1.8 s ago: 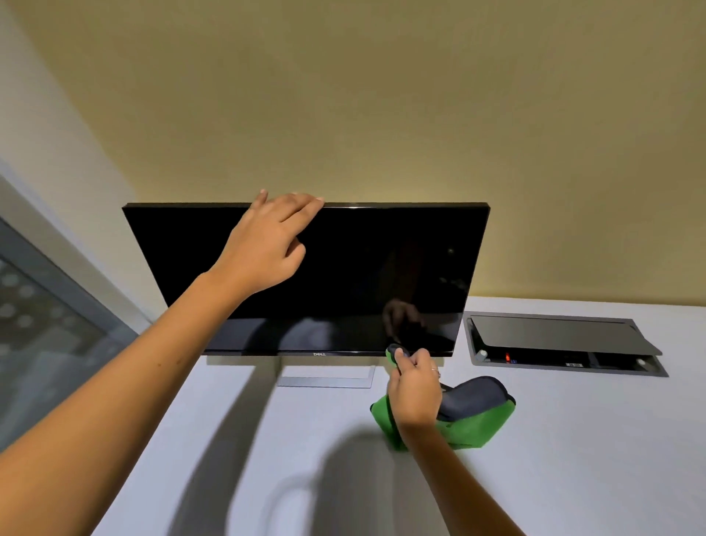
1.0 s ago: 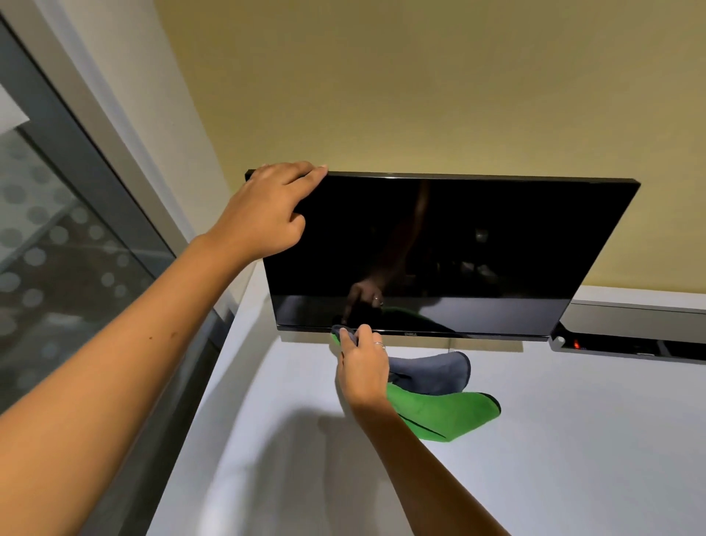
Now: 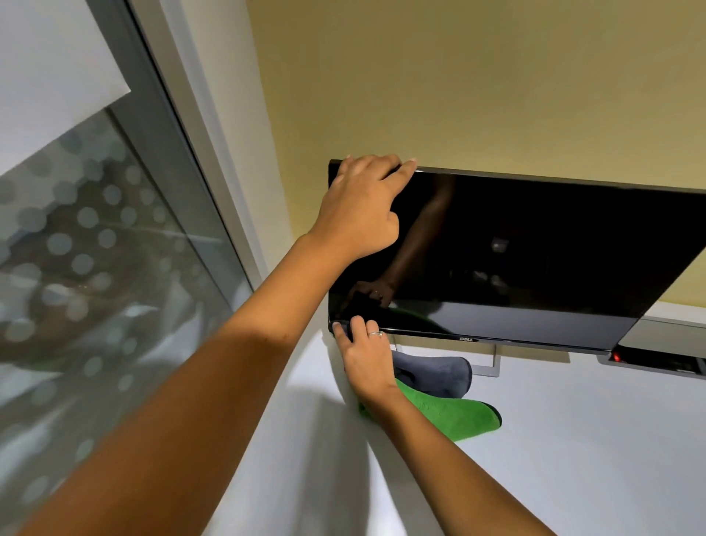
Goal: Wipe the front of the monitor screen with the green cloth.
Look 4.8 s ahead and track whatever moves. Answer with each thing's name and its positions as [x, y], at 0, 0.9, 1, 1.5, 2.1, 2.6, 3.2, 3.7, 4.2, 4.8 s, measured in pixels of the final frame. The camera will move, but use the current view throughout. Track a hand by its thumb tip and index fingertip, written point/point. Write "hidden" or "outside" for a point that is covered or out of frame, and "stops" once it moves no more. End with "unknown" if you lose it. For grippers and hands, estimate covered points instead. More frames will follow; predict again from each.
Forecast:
green and grey cleaning cloth: [421, 391] [418, 394] [417, 392] [418, 393] [414, 391] [413, 391] [446, 411] [436, 397] [449, 406] [485, 428]
left hand: [378, 211]/[407, 160] [381, 212]/[408, 160] [380, 212]/[407, 160] [379, 212]/[408, 160] [379, 212]/[408, 161] [378, 214]/[406, 163] [378, 213]/[406, 163] [378, 212]/[406, 162] [386, 209]/[410, 162] [473, 214]/[496, 167]
right hand: [346, 353]/[339, 335] [352, 350]/[344, 332] [352, 352]/[344, 343] [355, 345]/[348, 325] [352, 352]/[343, 328] [351, 350]/[344, 336] [426, 368]/[421, 345] [378, 353]/[373, 333] [425, 368]/[420, 354] [501, 378]/[496, 359]

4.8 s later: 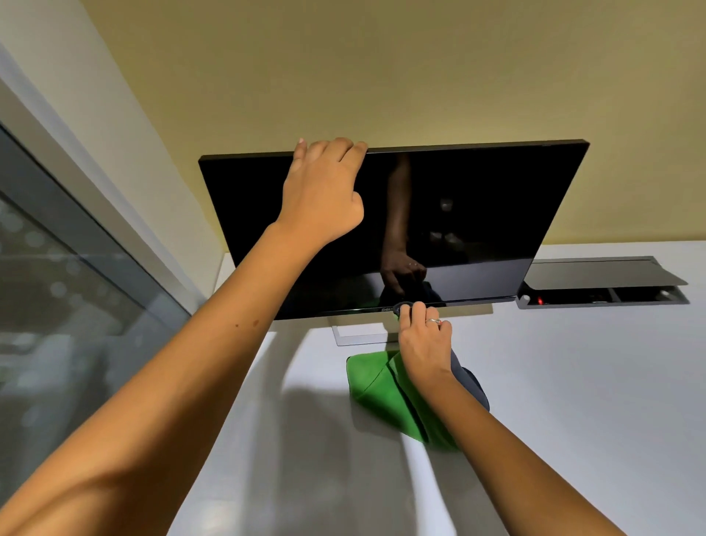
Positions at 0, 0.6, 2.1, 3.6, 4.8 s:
green and grey cleaning cloth: [410, 387] [467, 385] [519, 383] stops
left hand: [346, 190]/[362, 142] [450, 189]/[466, 137] [504, 183]/[519, 133] stops
right hand: [420, 338]/[415, 322] [484, 344]/[479, 321] [539, 356]/[533, 320] [533, 345]/[521, 318] [536, 348]/[526, 322]

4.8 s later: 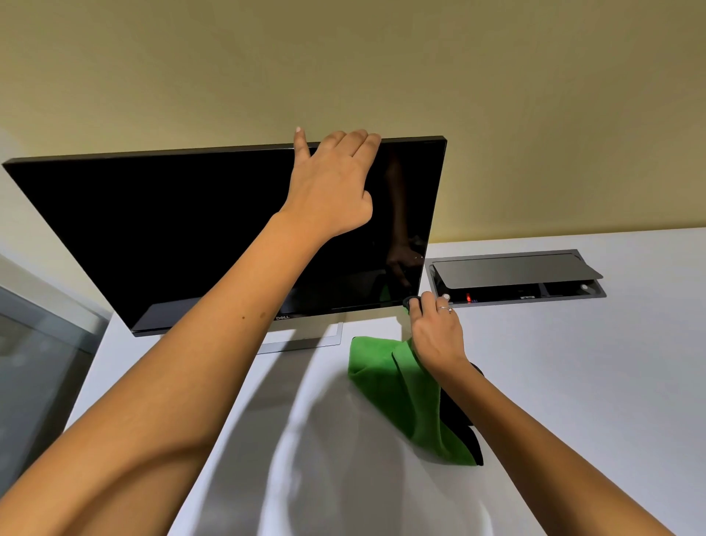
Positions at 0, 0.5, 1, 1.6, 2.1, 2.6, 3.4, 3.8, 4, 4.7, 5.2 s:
green and grey cleaning cloth: [417, 387] [416, 385] [420, 379] [426, 388] [423, 382] [424, 377] [415, 347] [410, 346] [411, 345] [415, 351] [420, 356]
right hand: [434, 350]/[426, 324] [427, 324]/[417, 304] [438, 342]/[424, 318] [443, 350]/[435, 327] [426, 323]/[422, 297] [438, 313]/[448, 310] [409, 299]/[408, 312] [396, 298]/[410, 296] [396, 298]/[420, 291] [415, 302]/[427, 295] [421, 309]/[436, 301]

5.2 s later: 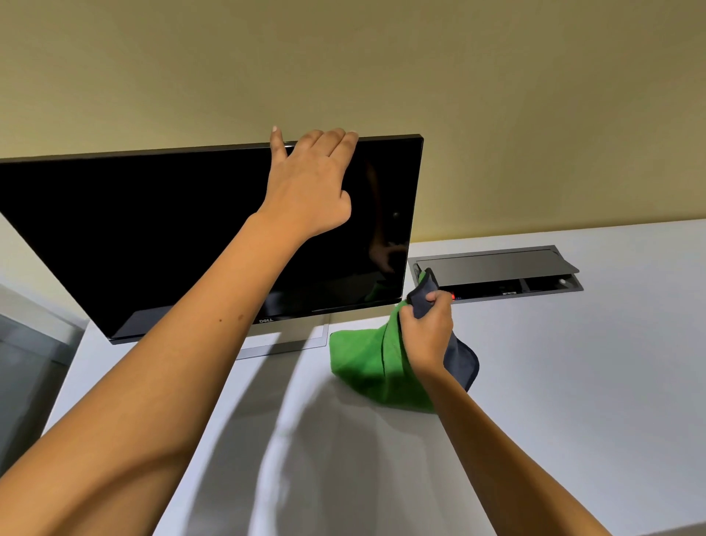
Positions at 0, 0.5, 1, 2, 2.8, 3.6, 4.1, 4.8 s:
green and grey cleaning cloth: [405, 354] [401, 349] [396, 325] [397, 351] [393, 352] [397, 345] [324, 366] [196, 401]
left hand: [334, 186]/[350, 130] [334, 186]/[349, 130] [334, 186]/[349, 130] [333, 185]/[349, 129] [334, 186]/[350, 130] [223, 199]/[244, 136] [95, 216]/[111, 149] outside
right hand: [405, 307]/[420, 299] [402, 299]/[415, 293] [407, 267]/[419, 260] [416, 307]/[428, 294] [415, 306]/[417, 293] [374, 307]/[379, 310] [267, 322]/[270, 323] [137, 338]/[143, 345]

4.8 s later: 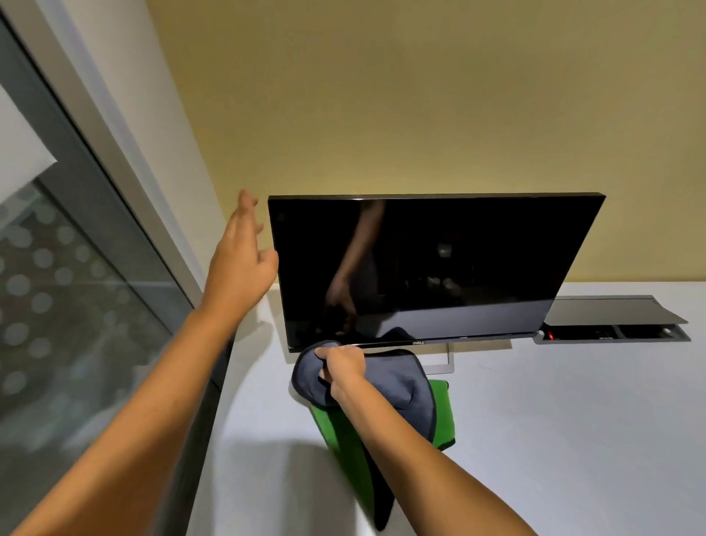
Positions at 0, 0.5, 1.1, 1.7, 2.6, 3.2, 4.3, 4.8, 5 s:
green and grey cleaning cloth: [377, 411] [341, 313] [351, 287] [500, 294] [575, 357] [462, 396] [440, 407] [434, 405] [446, 411]
left hand: [262, 252]/[250, 198] [270, 227]/[262, 190] [304, 211]/[304, 185] [411, 217]/[407, 181] [443, 309]/[447, 277] [346, 400]/[333, 390] [337, 411]/[326, 388] stops
right hand: [320, 348]/[330, 355] [326, 229]/[332, 218] [377, 219]/[383, 195] [545, 204]/[546, 187] [554, 314]/[572, 317] [393, 388]/[389, 382] [370, 393]/[374, 371] [365, 391]/[364, 377] [382, 400]/[385, 378]

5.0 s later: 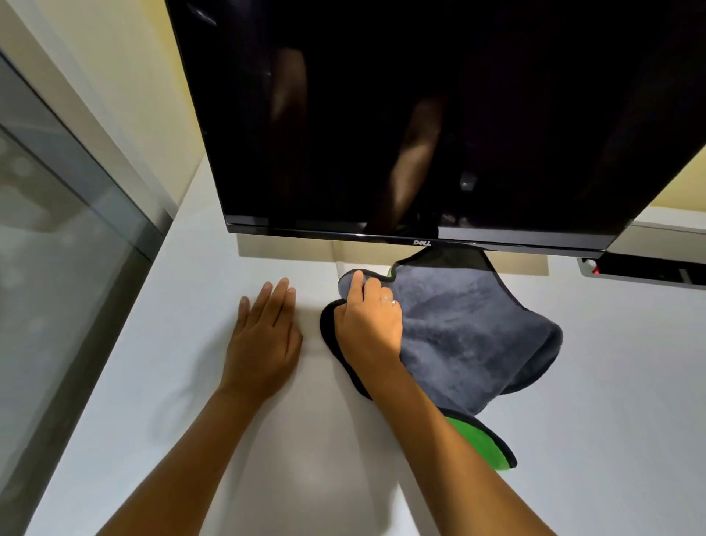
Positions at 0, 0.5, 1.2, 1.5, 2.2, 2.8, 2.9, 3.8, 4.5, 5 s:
green and grey cleaning cloth: [443, 340] [504, 358] [508, 350] [523, 358] [531, 332] [531, 334] [531, 335] [512, 362] [545, 372] [662, 413]
left hand: [291, 323]/[286, 292] [363, 350]/[356, 317] [363, 352]/[357, 317] [364, 352]/[357, 316] [365, 352]/[358, 316] [366, 353]/[359, 317] [365, 353]/[359, 317] [367, 353]/[358, 319] [365, 351]/[356, 319] [359, 353]/[355, 325]
right hand: [360, 316]/[369, 290] [400, 318]/[404, 296] [412, 322]/[412, 306] [434, 318]/[433, 302] [450, 270]/[456, 251] [452, 271]/[458, 249] [453, 270]/[460, 247] [423, 306]/[438, 277] [465, 313]/[474, 288] [560, 355]/[572, 329]

